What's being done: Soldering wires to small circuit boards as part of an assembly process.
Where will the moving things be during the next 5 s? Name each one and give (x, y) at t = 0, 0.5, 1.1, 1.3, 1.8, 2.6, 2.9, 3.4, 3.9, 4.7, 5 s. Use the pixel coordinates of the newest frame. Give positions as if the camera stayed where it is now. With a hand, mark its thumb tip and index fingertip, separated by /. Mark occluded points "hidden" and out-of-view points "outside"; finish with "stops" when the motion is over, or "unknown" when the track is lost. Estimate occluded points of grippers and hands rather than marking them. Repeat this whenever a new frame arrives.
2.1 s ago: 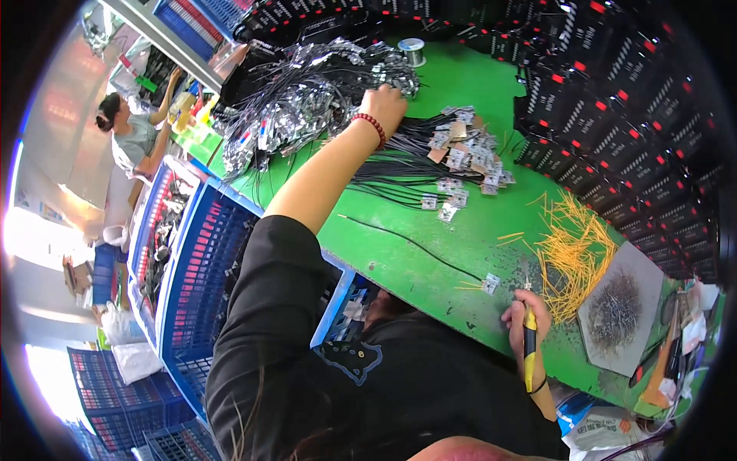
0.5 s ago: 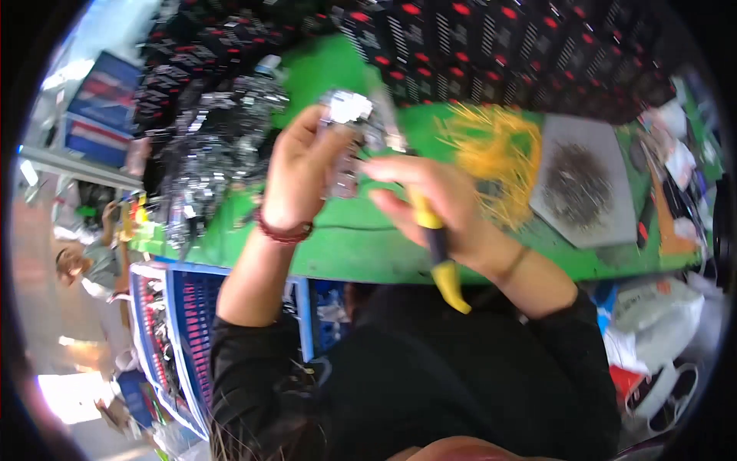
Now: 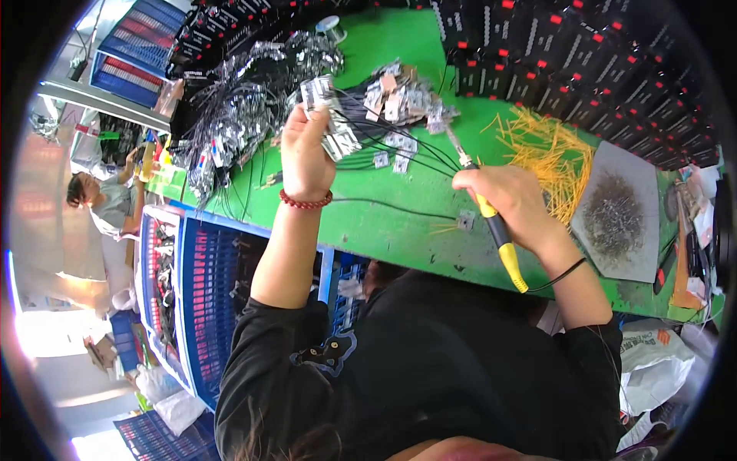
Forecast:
yellow and black soldering iron: (493, 221) (498, 232) (517, 240) (507, 239) (513, 246) (513, 253) (516, 254) (508, 255) (518, 251) (594, 288) (623, 300)
silver plate assembly with thin black wires: (328, 118) (338, 179) (335, 182) (334, 178) (322, 178) (329, 181) (327, 182) (327, 182) (325, 183) (330, 185) (338, 187)
left hand: (322, 107)/(325, 104) (334, 175)/(325, 160) (456, 205)/(459, 200) (460, 222)/(466, 216) (454, 227)/(452, 223) (460, 228)/(457, 225) (459, 228)/(456, 225) (459, 229)/(455, 227) (457, 223)/(456, 220) (464, 221)/(463, 217) (457, 215)/(458, 211)
right hand: (475, 197)/(464, 187) (480, 215)/(473, 198) (492, 216)/(495, 198) (482, 215)/(484, 195) (485, 223)/(489, 200) (482, 225)/(493, 203) (484, 225)/(494, 203) (479, 224)/(486, 204) (492, 221)/(497, 201) (579, 269)/(580, 250) (606, 265)/(611, 260)

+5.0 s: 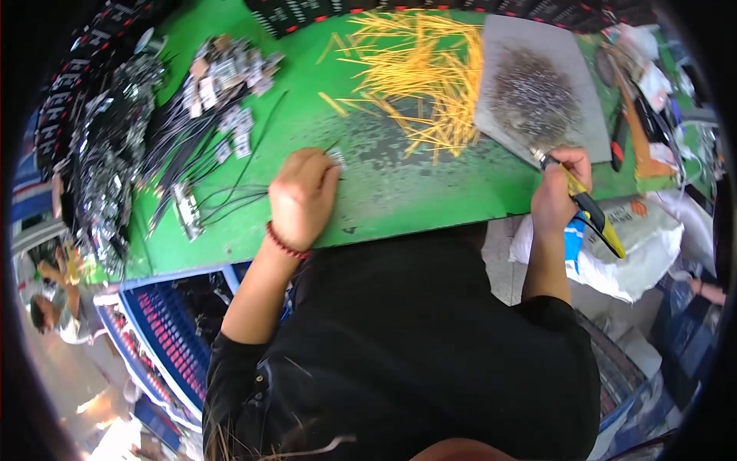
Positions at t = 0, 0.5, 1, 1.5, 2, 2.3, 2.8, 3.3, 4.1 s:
yellow and black soldering iron: (582, 198) (599, 188) (597, 157) (605, 171) (463, 179) (454, 181) (456, 179) (451, 181) (460, 184)
right hand: (545, 161)/(551, 153) (570, 146)/(573, 147) (565, 122)/(570, 126) (578, 135)/(581, 132) (410, 171)/(422, 157) (400, 176)/(412, 161) (402, 173)/(414, 159) (398, 177)/(413, 160) (411, 173)/(425, 157)

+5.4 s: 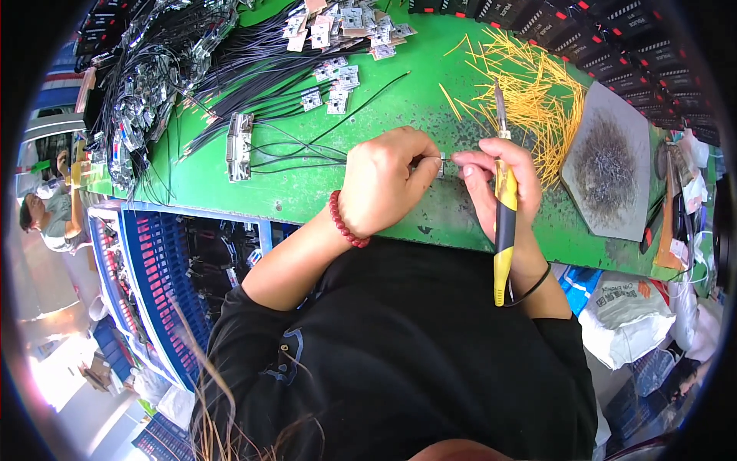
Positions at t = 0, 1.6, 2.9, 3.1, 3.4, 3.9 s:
yellow and black soldering iron: (506, 207) (534, 220) stops
right hand: (466, 165)/(479, 142) (488, 199)/(502, 190) (496, 202)/(512, 192) (494, 203)/(511, 191) (496, 201)/(514, 189) (501, 193)/(521, 176)

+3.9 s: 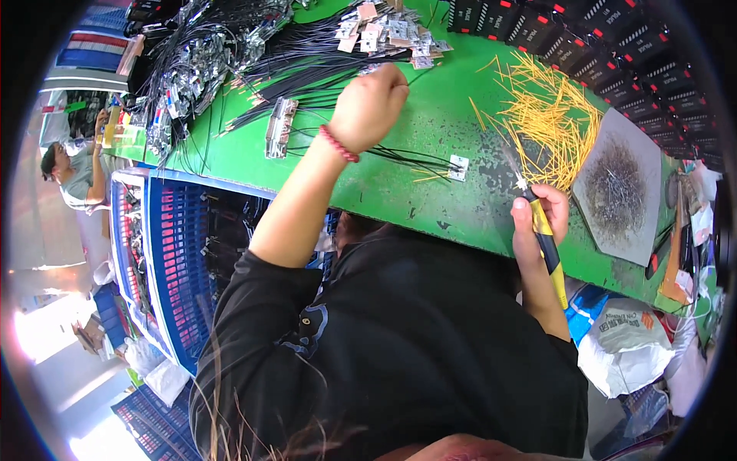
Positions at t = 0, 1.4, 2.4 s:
yellow and black soldering iron: (541, 230) (498, 200) (491, 205)
silver plate assembly with thin black wires: (280, 127) (288, 112) (283, 124)
left hand: (407, 91)/(399, 87) (307, 135)/(311, 129) (294, 150)/(294, 144)
right hand: (516, 200)/(534, 187) (473, 167)/(472, 149) (467, 171)/(464, 152)

